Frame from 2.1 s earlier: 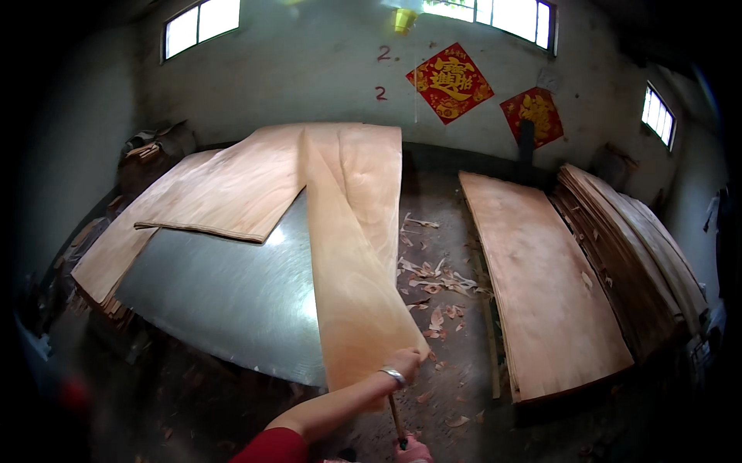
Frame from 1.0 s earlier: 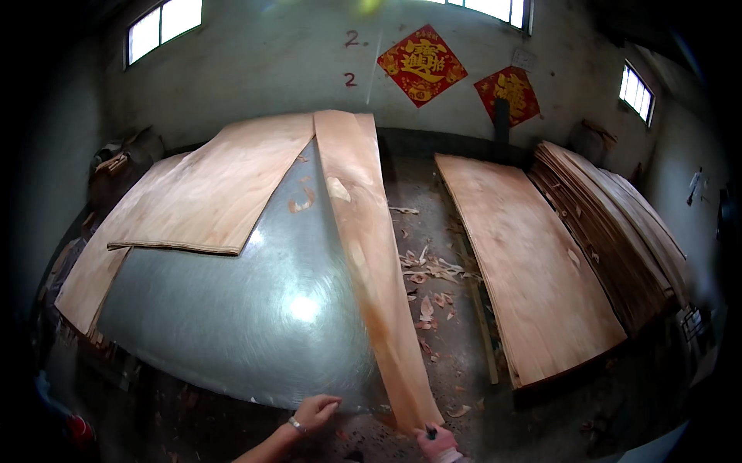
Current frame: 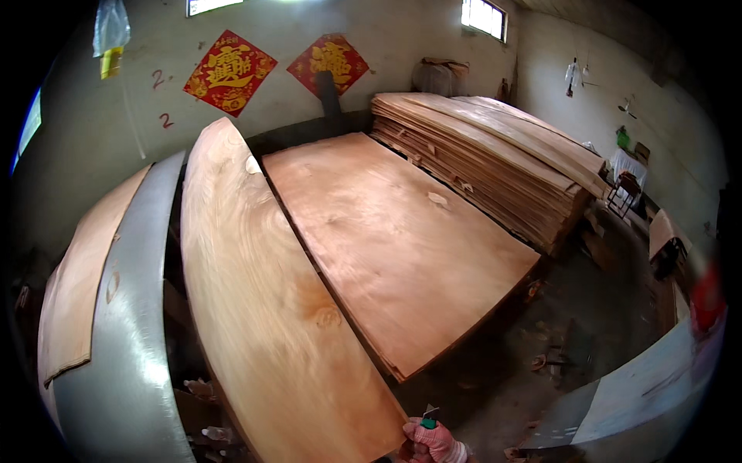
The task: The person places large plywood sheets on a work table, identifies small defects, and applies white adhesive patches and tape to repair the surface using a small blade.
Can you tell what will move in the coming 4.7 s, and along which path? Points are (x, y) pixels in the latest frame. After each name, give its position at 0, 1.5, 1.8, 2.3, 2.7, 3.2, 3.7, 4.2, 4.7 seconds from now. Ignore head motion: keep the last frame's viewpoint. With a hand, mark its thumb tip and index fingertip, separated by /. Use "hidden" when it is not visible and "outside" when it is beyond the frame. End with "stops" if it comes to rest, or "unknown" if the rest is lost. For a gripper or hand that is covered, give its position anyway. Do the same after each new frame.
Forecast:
large plywood veneer sheet with a white patch: (264, 289) (393, 210) (395, 216) (396, 244) (396, 251) (393, 271) (394, 275) (415, 289) (404, 254)
small blade with a dark green handle: (429, 420) (538, 222) (535, 233) (527, 272) (531, 274) (532, 275) stops
left hand: (290, 423)/(298, 423) (392, 329)/(394, 323) (404, 340)/(405, 338) (392, 364)/(389, 367) (410, 381)/(405, 381) (405, 380)/(402, 383) (420, 384)/(420, 385) (412, 391)/(414, 393) (461, 330)/(448, 328)
right hand: (418, 432)/(407, 430) (535, 224)/(537, 222) (535, 237)/(536, 229) (524, 273)/(525, 268) (529, 275)/(529, 272) (524, 277)/(527, 275) (530, 276)/(534, 276) stops

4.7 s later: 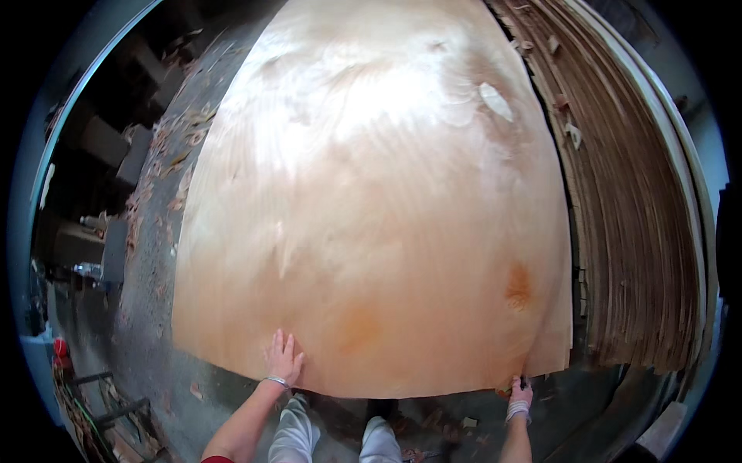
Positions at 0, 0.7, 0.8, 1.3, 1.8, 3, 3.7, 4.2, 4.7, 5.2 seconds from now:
large plywood veneer sheet with a white patch: (373, 156) (424, 154) (420, 151) (407, 141) (363, 129) (379, 131) stops
long thin bamboo stick: hidden hidden (609, 294) (618, 208) hidden (381, 184) (326, 224) (351, 179) (432, 213) (300, 212)
small blade with a dark green handle: (523, 382) (602, 397) (618, 387) (640, 328) (539, 308) (414, 420) (392, 434) hidden hidden hidden
right hand: (519, 378)/(521, 378) (605, 385)/(596, 391) (620, 375)/(611, 383) (639, 313)/(626, 328) (531, 303)/(531, 310) (398, 417)/(412, 418) (381, 433)/(391, 432) outside outside outside

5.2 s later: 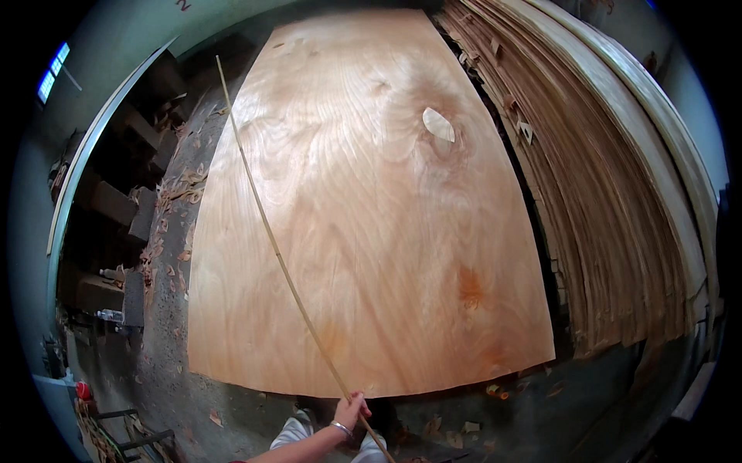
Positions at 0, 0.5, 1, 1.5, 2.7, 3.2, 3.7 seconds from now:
long thin bamboo stick: (278, 255) (360, 245) (381, 230) (373, 225) (291, 190) (275, 168) (275, 222)
left hand: (358, 391)/(362, 394) (414, 400)/(414, 406) (425, 380)/(424, 387) (420, 382)/(419, 390) (328, 360)/(332, 354) (272, 404)/(276, 405) (271, 430)/(271, 430)
right hand: outside outside outside outside (360, 452)/(371, 456) (342, 386)/(358, 390) (348, 388)/(358, 392)

